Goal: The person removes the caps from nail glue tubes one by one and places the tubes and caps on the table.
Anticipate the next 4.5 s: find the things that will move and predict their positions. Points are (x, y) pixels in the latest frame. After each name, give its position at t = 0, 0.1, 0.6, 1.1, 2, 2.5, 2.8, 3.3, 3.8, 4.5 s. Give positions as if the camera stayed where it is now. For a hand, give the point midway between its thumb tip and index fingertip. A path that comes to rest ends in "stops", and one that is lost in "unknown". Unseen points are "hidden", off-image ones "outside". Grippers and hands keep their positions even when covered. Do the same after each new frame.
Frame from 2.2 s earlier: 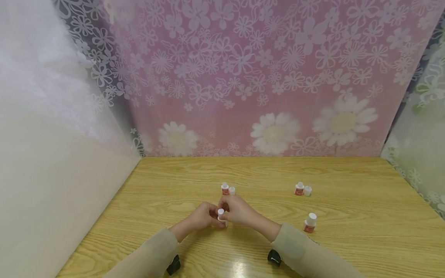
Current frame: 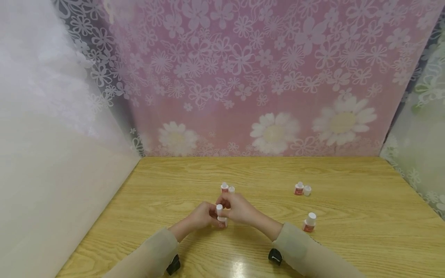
white nail glue cap with brush: (219, 208) (219, 207) (220, 202) (220, 202) (221, 203) (223, 200) (226, 195) (229, 191) (230, 188) (232, 186)
right hand: (222, 210) (223, 209) (224, 205) (224, 204) (225, 205) (225, 199) (227, 194) (232, 187) (235, 184) (238, 188)

